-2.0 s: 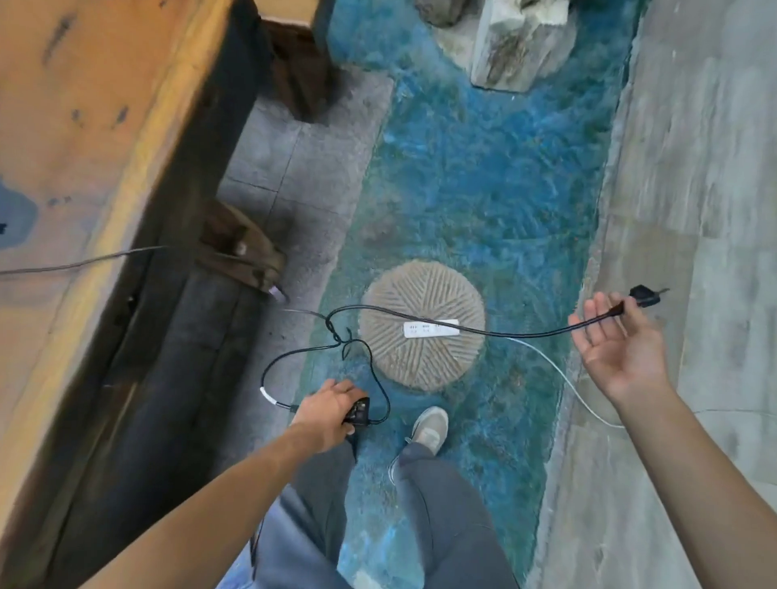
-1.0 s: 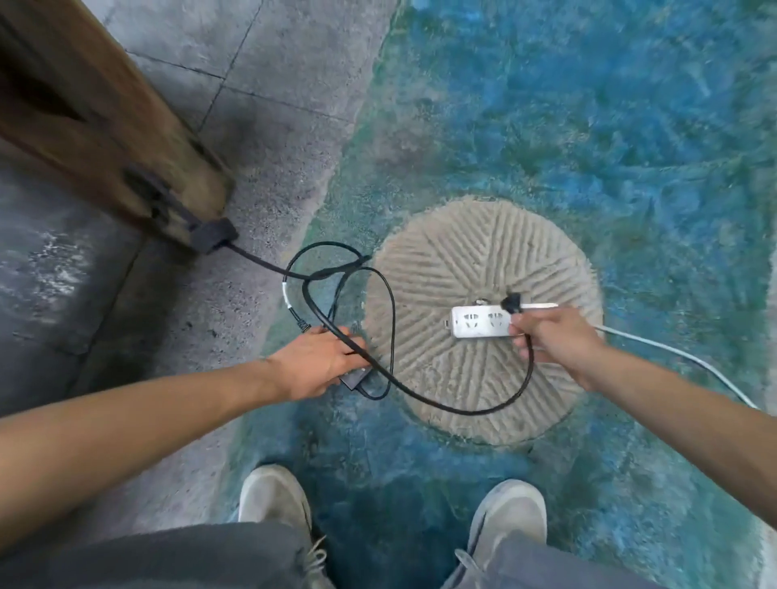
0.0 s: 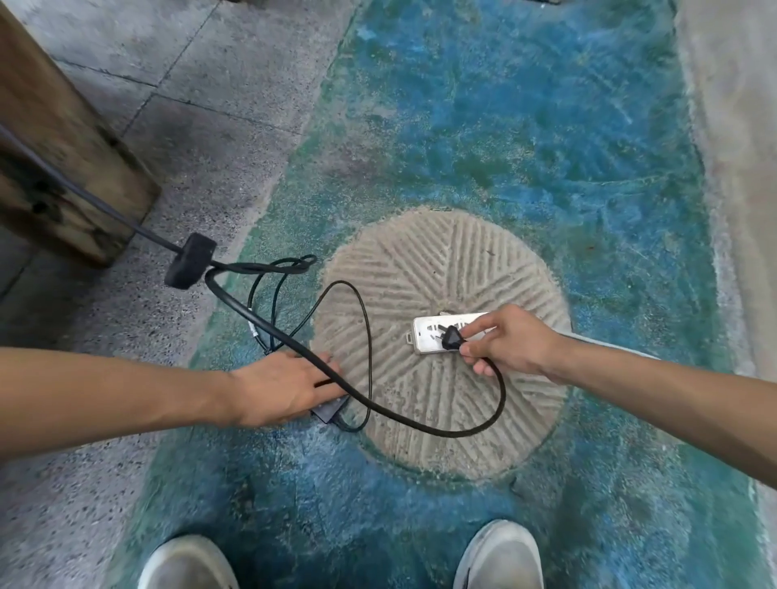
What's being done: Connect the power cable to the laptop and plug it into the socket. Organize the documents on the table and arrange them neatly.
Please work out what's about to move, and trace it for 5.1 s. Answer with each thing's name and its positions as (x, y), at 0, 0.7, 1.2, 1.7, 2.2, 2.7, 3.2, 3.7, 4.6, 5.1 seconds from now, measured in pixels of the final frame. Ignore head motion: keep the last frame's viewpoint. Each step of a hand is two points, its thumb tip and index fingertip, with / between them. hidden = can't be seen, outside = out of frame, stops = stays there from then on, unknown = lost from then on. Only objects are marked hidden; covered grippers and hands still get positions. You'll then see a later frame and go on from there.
black power cable with adapter: (328, 404) (325, 404) (329, 405) (332, 402) (343, 401) (304, 330) stops
left hand: (303, 392)/(357, 379) (292, 418)/(350, 382) (286, 429)/(346, 375) (309, 427)/(357, 375) (324, 427)/(367, 374) (334, 416)/(373, 375) (290, 531)/(333, 386) unknown
right hand: (465, 354)/(462, 342) (461, 338)/(437, 326) (444, 342)/(423, 312) (442, 339)/(421, 315) (441, 349)/(422, 320) (441, 350)/(423, 317) (501, 472)/(462, 322) unknown

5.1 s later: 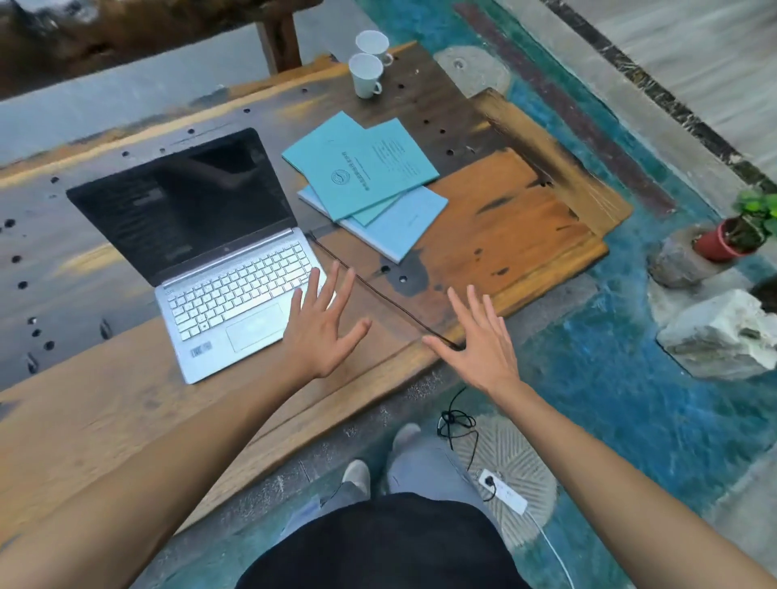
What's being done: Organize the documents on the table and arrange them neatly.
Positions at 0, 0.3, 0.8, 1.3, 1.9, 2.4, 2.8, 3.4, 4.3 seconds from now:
teal booklet: (368, 169) (368, 169) (368, 169) (369, 166) (371, 139) (363, 165) (362, 169) (362, 169) (381, 192)
teal booklet: (328, 148) (328, 148) (328, 148) (328, 148) (328, 148) (328, 148) (318, 138) (318, 133) hidden
left hand: (367, 317)/(350, 269) (358, 246)/(339, 210) (340, 173)/(321, 159) (330, 197)/(315, 197) (325, 154)/(310, 146) (305, 145)/(301, 135) (302, 159)/(290, 153) (312, 161)/(298, 155) (331, 198)/(327, 180)
right hand: (427, 337)/(452, 287) (417, 253)/(434, 214) (414, 147)/(429, 130) (408, 135)/(403, 138) (432, 135)/(422, 130) (406, 195)/(411, 196) (406, 197)/(411, 198) (384, 141)/(379, 141) (400, 165)/(396, 166)

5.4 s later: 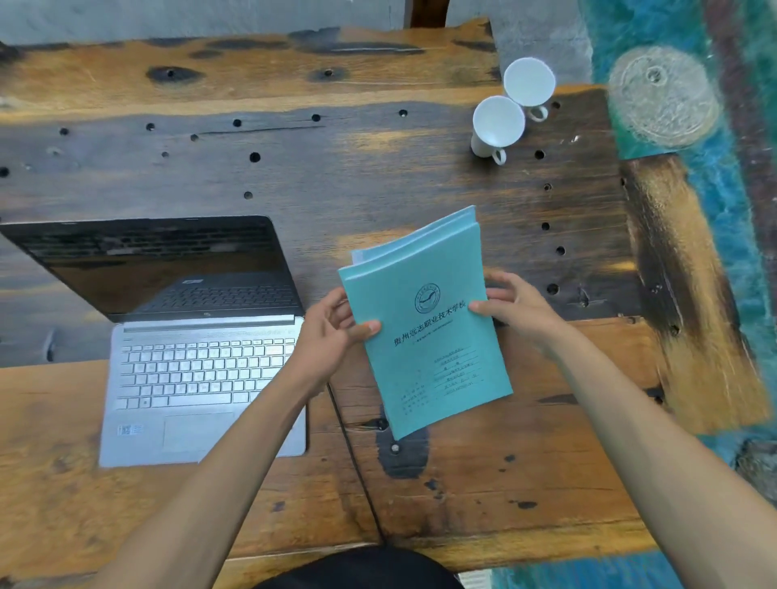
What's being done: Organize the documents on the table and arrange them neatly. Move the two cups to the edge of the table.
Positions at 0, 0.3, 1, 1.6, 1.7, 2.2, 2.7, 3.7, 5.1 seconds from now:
teal booklet: (429, 330) (437, 354) (437, 416) (435, 413) (436, 404) (459, 377) (452, 393) stops
teal booklet: (413, 239) (443, 281) (450, 389) (449, 384) (449, 376) hidden hidden hidden hidden
light blue booklet: (413, 232) (458, 291) (466, 479) (464, 466) (462, 445) hidden hidden hidden hidden
left hand: (378, 326)/(371, 289) (377, 364)/(376, 315) (359, 424)/(359, 359) (357, 416)/(367, 374) (355, 409)/(365, 372) (391, 368)/(379, 342) (398, 378)/(388, 365) (411, 411)/(397, 330) outside
right hand: (470, 306)/(485, 277) (512, 326)/(514, 297) (512, 442)/(522, 407) (501, 438)/(512, 408) (500, 438)/(508, 410) (534, 376)/(540, 359) (505, 377)/(508, 371) (505, 401)/(545, 371) outside

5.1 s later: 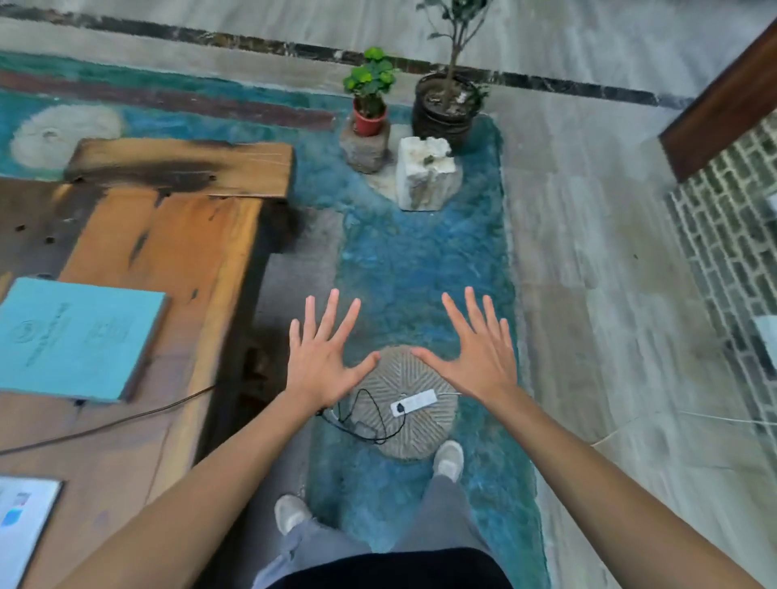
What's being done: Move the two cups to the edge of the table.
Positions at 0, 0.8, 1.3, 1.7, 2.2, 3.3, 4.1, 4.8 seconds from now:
left hand: (377, 354)/(354, 300) (475, 274)/(442, 244) (388, 181)/(353, 169) (303, 153)/(261, 152) (194, 129)/(154, 149) outside outside outside
right hand: (416, 350)/(448, 293) (504, 271)/(508, 230) (404, 177)/(397, 145) (325, 141)/(307, 114) (227, 111)/(197, 99) outside outside outside

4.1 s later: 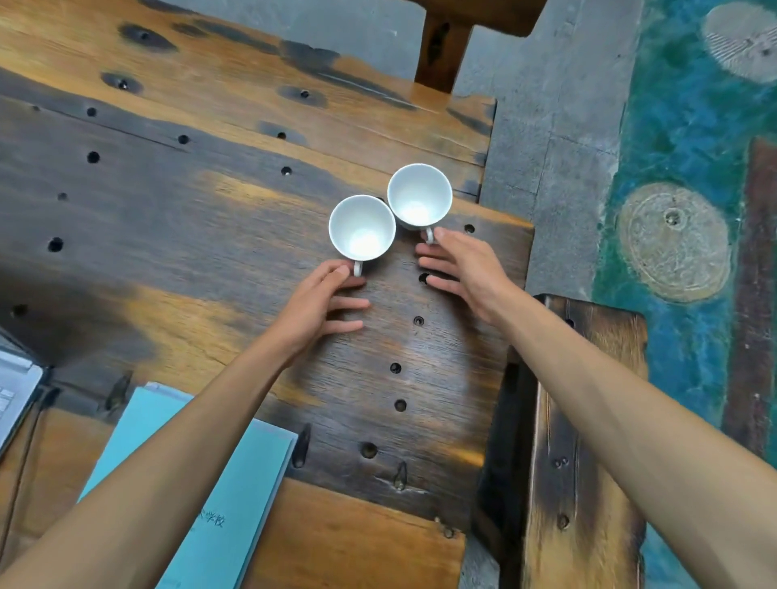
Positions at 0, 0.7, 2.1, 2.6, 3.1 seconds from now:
white cup: (362, 228) (346, 245) outside outside outside
white cup: (419, 197) (416, 210) outside outside outside
left hand: (347, 266)/(358, 272) (343, 289)/(354, 293) outside outside outside
right hand: (435, 230)/(424, 236) (424, 251)/(414, 254) outside outside outside

